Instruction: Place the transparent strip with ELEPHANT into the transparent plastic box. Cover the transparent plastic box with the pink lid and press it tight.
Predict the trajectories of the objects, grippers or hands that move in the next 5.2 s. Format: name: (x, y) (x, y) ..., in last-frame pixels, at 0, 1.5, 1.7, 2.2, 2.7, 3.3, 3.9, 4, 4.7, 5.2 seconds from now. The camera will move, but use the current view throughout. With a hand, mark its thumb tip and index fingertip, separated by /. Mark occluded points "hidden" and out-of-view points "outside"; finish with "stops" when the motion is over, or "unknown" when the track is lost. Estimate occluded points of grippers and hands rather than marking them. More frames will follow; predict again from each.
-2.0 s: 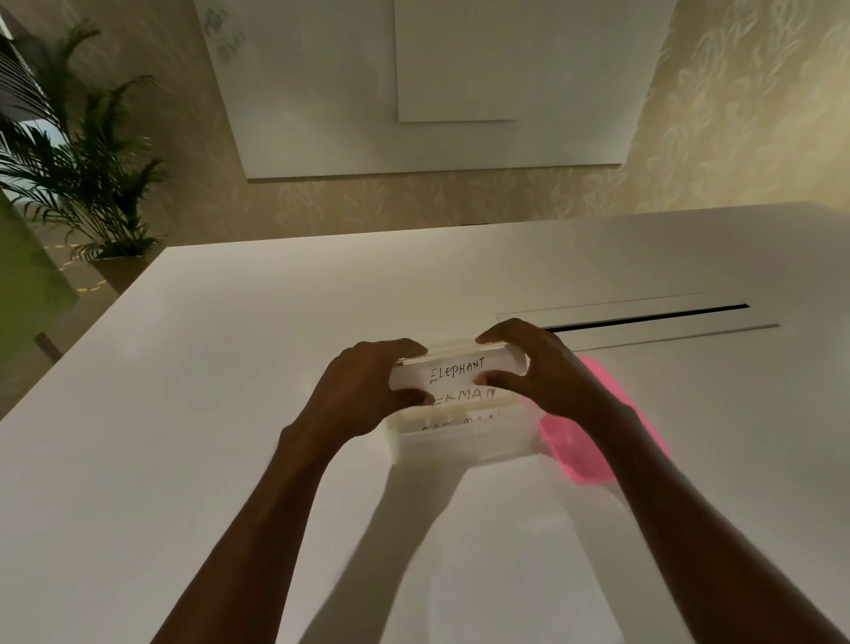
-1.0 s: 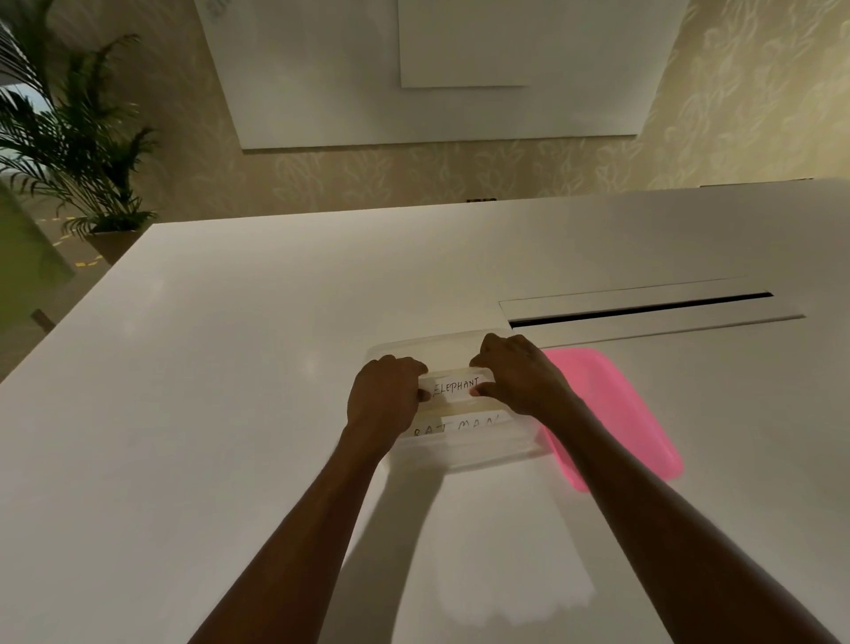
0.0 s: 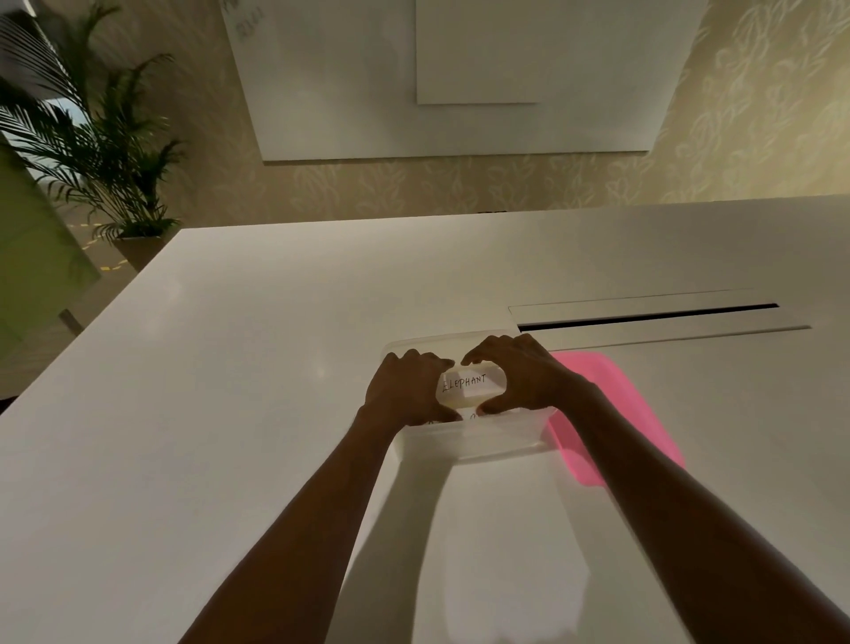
transparent strip labeled ELEPHANT: (466, 384) (386, 422) (386, 422) (386, 422) (386, 422) (386, 422) (386, 422) (386, 422) hidden hidden
transparent plastic box: (471, 405) (382, 451) (386, 458) stops
pink plastic lid: (611, 416) (611, 416) (611, 416) (611, 416) (611, 416) (595, 414) (558, 329) (528, 324) (387, 387) (377, 402)
left hand: (461, 415)/(449, 358) (349, 394)/(341, 361) (374, 381)/(356, 351) (527, 363)/(501, 332) (558, 396)/(527, 383) (551, 384)/(522, 381) (474, 284)/(459, 284) (431, 275)/(437, 289) (314, 344)/(331, 343) (298, 362)/(310, 358)
right hand: (475, 410)/(468, 363) (401, 389)/(421, 350) (408, 375)/(428, 337) (531, 364)/(547, 334) (601, 380)/(623, 362) (626, 378)/(629, 363) (624, 303)/(618, 262) (603, 305)/(594, 265) (375, 422)/(360, 391) (459, 330)/(451, 335)

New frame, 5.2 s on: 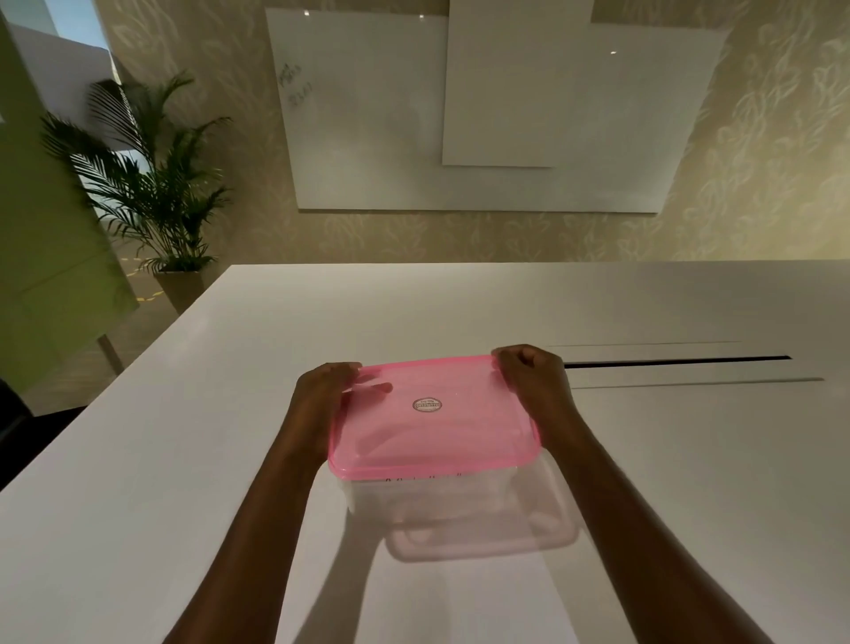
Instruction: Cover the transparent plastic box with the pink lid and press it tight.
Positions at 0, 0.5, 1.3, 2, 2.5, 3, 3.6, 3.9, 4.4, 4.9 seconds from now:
pink plastic lid: (432, 413) (428, 428) (429, 432) stops
left hand: (361, 377)/(370, 375) (357, 390)/(362, 386) (399, 386)/(407, 386) (424, 384)/(425, 396) (426, 383)/(427, 393) (425, 383)/(426, 395) (429, 382)/(430, 392) (425, 381)/(428, 392) (398, 375)/(409, 358) (362, 417)/(349, 410)
right hand: (499, 357)/(493, 362) (487, 382)/(482, 385) (484, 386)/(480, 391) (492, 407)/(508, 439) (498, 407)/(499, 440) (494, 411)/(503, 444) (484, 413)/(486, 388) (453, 409)/(460, 379) (390, 423)/(387, 392) (393, 410)/(395, 381)

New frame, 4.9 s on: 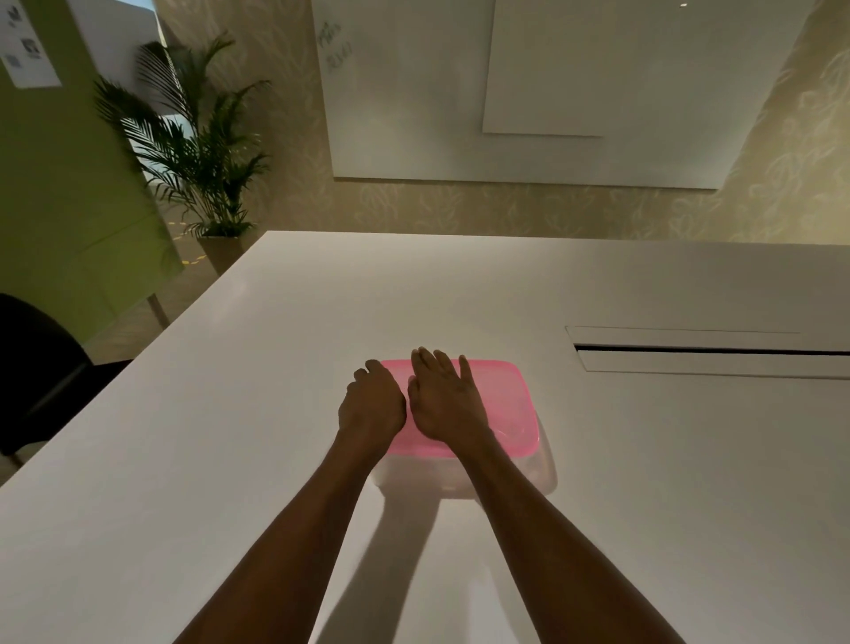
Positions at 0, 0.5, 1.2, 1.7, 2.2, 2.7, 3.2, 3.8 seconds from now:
left hand: (386, 385)/(373, 377) (386, 376)/(366, 403) (389, 375)/(364, 412) (388, 376)/(361, 414) (382, 376)/(368, 410) (411, 375)/(414, 358) (403, 350)/(389, 362) (394, 349)/(382, 360)
right hand: (416, 380)/(420, 352) (415, 378)/(419, 349) (415, 378)/(420, 348) (415, 379)/(421, 349) (413, 379)/(419, 350) (429, 377)/(426, 359) (492, 338)/(504, 357) (500, 327)/(508, 353)

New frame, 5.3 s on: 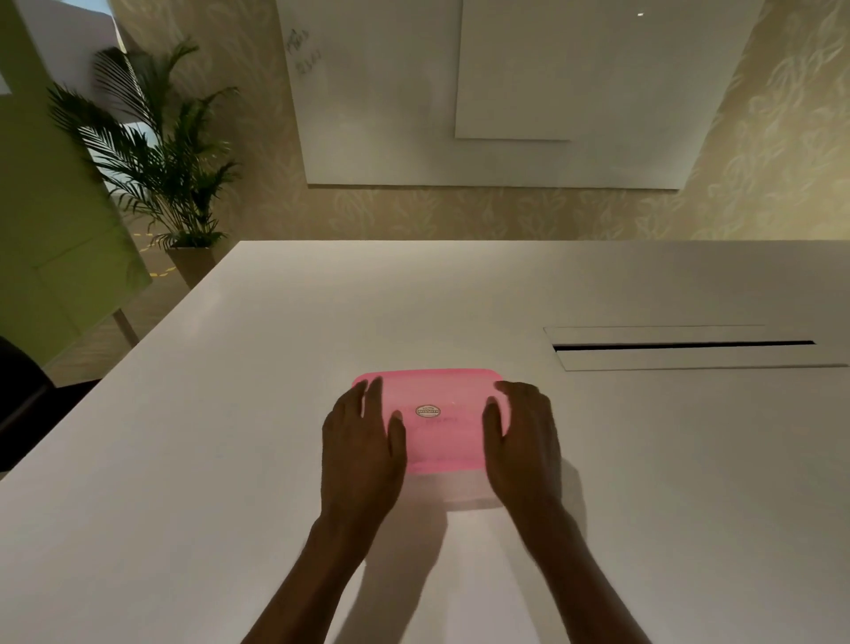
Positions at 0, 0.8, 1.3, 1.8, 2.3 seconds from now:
transparent plastic box: (436, 461) (430, 421) (426, 372) (424, 361) (425, 372)
pink plastic lid: (432, 417) (429, 386) (424, 344) (423, 334) (422, 335)
left hand: (389, 414)/(374, 384) (414, 388)/(413, 377) (412, 346)/(411, 334) (407, 343)/(398, 346) (409, 367)/(398, 359)
right hand: (498, 404)/(500, 392) (438, 398)/(439, 380) (432, 353)/(434, 338) (436, 344)/(440, 345) (440, 369)/(441, 352)

